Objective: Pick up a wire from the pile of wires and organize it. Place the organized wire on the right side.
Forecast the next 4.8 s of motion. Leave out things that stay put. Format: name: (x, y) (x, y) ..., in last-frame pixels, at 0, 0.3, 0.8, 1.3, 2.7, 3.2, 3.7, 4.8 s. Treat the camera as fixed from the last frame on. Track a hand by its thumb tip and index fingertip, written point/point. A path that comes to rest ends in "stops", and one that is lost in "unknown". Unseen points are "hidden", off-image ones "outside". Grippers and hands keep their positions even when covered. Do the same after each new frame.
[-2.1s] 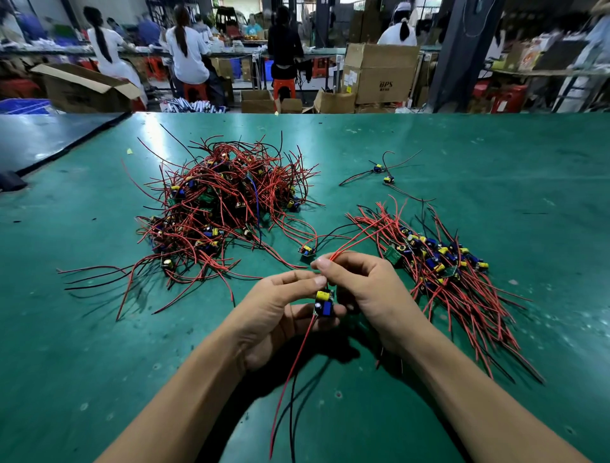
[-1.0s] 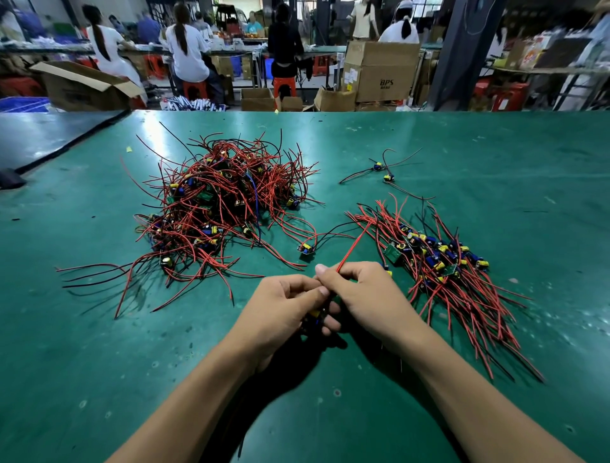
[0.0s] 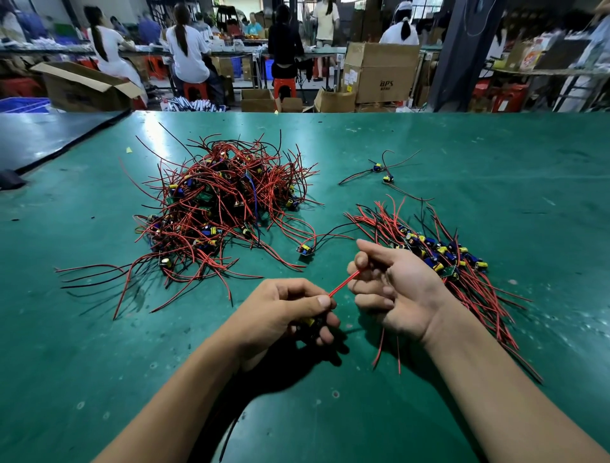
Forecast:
wired circuit module: (311, 324) (308, 305) (310, 289) (381, 270) hidden hidden hidden hidden
wired circuit module: (305, 249) (305, 249) (305, 249) (305, 249) (311, 272) (320, 292) (328, 285) (340, 278)
left hand: (331, 305)/(332, 308) (302, 261)/(321, 281) (267, 239)/(311, 256) (282, 248)/(317, 270) (306, 267)/(312, 268) (315, 273)/(326, 278) (332, 311)/(335, 275) (332, 308)/(339, 267)
right hand: (355, 240)/(358, 261) (365, 220)/(334, 253) (317, 260)/(325, 256) (359, 258)/(363, 245) (319, 273)/(313, 268) (318, 274)/(314, 253) (327, 261)/(330, 265) (347, 255)/(337, 261)

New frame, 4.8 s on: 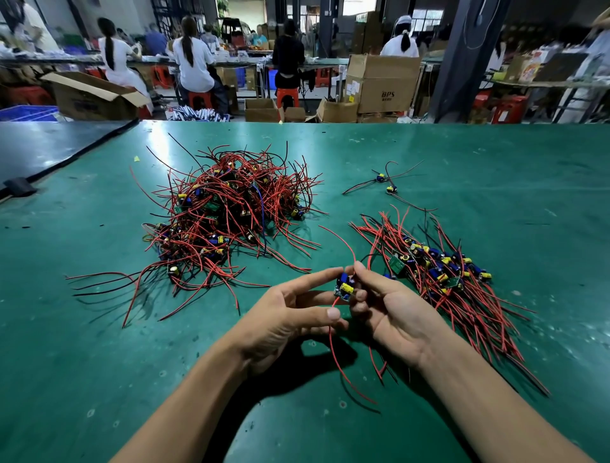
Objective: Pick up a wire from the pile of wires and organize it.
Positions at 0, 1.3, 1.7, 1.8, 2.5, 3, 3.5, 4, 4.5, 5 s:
wired circuit module: (346, 287) (393, 190) stops
wired circuit module: (298, 213) (298, 213) (298, 213) (298, 213) (296, 216) (291, 252) (290, 284) (291, 279) (311, 289) (382, 262)
left hand: (340, 318)/(346, 277) (300, 275)/(311, 272) (289, 271)/(297, 267) (288, 271)/(294, 266) (286, 267)/(293, 264) (286, 267)/(291, 263) (274, 272)/(279, 270) (283, 254)/(297, 274) (313, 275)/(316, 271) (288, 255)/(295, 251)
right hand: (354, 265)/(344, 271) (331, 212)/(323, 205) (279, 236)/(280, 231) (278, 227)/(284, 217) (295, 219)/(293, 207) (299, 248)/(305, 236) (306, 228)/(309, 246) (316, 261)/(312, 278) (312, 289)/(312, 269) (385, 223)/(372, 226)

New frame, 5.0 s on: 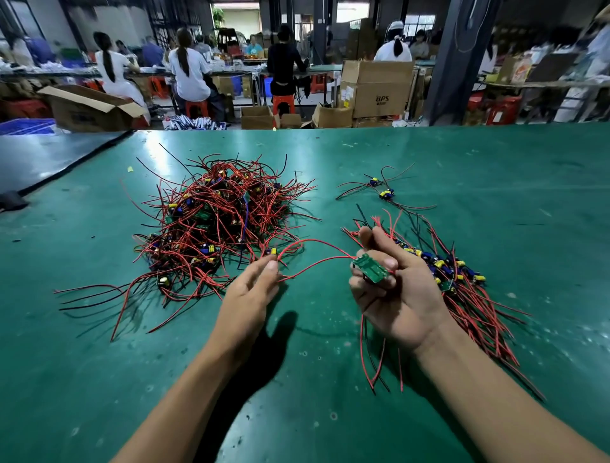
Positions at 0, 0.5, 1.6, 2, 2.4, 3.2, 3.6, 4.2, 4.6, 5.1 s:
wired circuit module: (371, 268) (370, 280) (320, 318) (321, 320) (316, 333) (312, 326) (315, 345) (317, 344) (290, 284) (312, 253)
left hand: (277, 264)/(285, 259) (314, 287)/(317, 301) (331, 315)/(321, 299) (331, 302)/(331, 304) (327, 305)/(331, 314) (320, 299)/(327, 313) (331, 316)/(336, 331) (333, 313)/(337, 327) (278, 261)/(287, 269) (305, 281)/(302, 269)
right hand: (373, 229)/(359, 233) (377, 225)/(368, 242) (318, 279)/(312, 287) (314, 272)/(327, 291) (317, 269)/(316, 289) (311, 274)/(302, 294) (334, 259)/(327, 282) (364, 233)/(338, 264) (299, 307)/(303, 308) (341, 245)/(328, 260)

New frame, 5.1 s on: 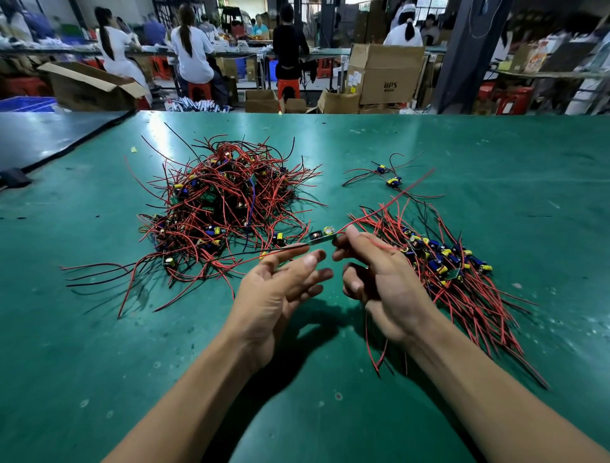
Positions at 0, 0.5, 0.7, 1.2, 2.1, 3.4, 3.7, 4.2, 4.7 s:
wired circuit module: (321, 235) (325, 265) (330, 274) (336, 288) (332, 305) (326, 328) (322, 333) (326, 328) (315, 322)
left hand: (314, 263)/(310, 252) (314, 258)/(339, 278) (325, 268)/(331, 274) (338, 284)/(334, 288) (337, 281)/(338, 287) (344, 296)/(339, 308) (340, 295)/(345, 301) (340, 298)/(339, 310) (332, 290)/(337, 302)
right hand: (352, 227)/(338, 243) (335, 246)/(334, 267) (328, 247)/(315, 263) (332, 250)/(336, 257) (326, 258)/(325, 271) (348, 243)/(353, 264) (337, 247)/(345, 271) (333, 252)/(334, 277) (351, 234)/(349, 248)

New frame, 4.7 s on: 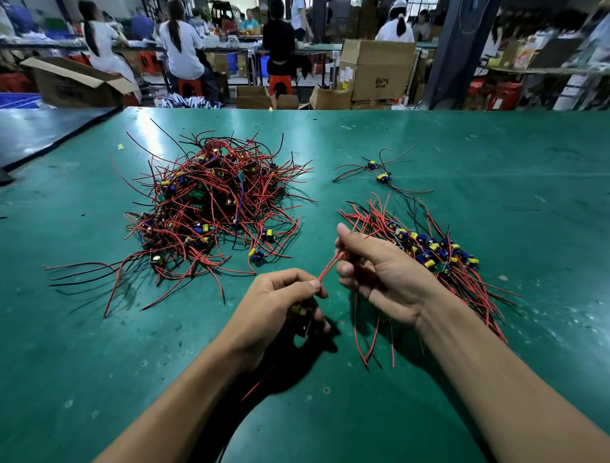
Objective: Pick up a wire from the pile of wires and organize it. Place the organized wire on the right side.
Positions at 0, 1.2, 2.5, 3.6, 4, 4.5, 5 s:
wired circuit module: (302, 318) (302, 327) (324, 264) hidden hidden hidden hidden
wired circuit module: (268, 235) (268, 235) hidden (307, 255) (318, 239) (350, 246) (326, 268)
wired circuit module: (255, 256) (255, 256) hidden (287, 267) (287, 261) (281, 261) (273, 260)
left hand: (319, 286)/(325, 298) (334, 290)/(337, 301) (272, 233)/(288, 236) (311, 264)/(301, 242) (308, 289)/(303, 256) (294, 243)/(310, 257) (328, 274)/(325, 268)
right hand: (337, 229)/(336, 244) (345, 232)/(349, 252) (323, 255)/(327, 255) (314, 253)/(298, 252) (323, 239)/(312, 227) (337, 235)/(325, 243) (314, 249)/(299, 258)

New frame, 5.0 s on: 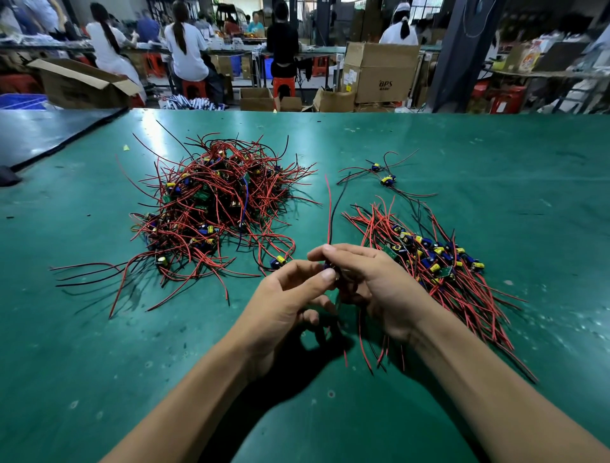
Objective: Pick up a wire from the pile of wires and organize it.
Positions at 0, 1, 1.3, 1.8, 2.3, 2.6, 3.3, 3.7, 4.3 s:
wired circuit module: (332, 270) (319, 302) (320, 306) (313, 306) (316, 305) (317, 322) (314, 319) stops
left hand: (333, 276)/(331, 271) (325, 281)/(332, 293) (323, 285)/(331, 293) (316, 287)/(321, 296) (327, 285)/(327, 296) (327, 290)/(333, 299) (329, 293)/(329, 301) (324, 292)/(323, 300) (322, 288)/(325, 296)
right hand: (320, 251)/(305, 260) (318, 265)/(328, 269) (314, 267)/(334, 273) (311, 271)/(310, 277) (337, 237)/(334, 259) (326, 247)/(322, 272) (363, 220)/(356, 250) (368, 226)/(353, 242) (355, 224)/(348, 241)

